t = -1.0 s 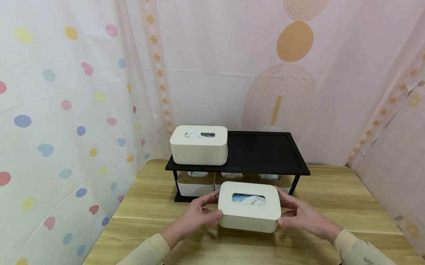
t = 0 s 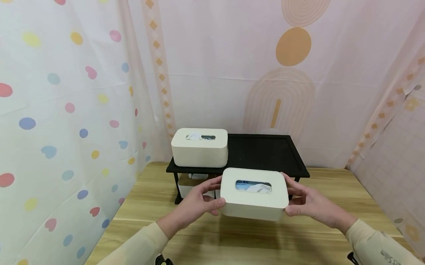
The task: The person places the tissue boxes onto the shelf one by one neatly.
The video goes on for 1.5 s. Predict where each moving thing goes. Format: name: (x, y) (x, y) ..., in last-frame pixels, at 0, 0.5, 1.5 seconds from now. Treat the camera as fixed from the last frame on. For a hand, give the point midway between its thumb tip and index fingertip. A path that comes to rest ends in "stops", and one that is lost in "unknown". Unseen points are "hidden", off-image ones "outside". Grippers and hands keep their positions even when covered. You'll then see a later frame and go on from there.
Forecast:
cream tissue box: (254, 194) (256, 190) (263, 181)
left hand: (215, 187) (217, 184) (222, 177)
right hand: (272, 188) (275, 185) (283, 179)

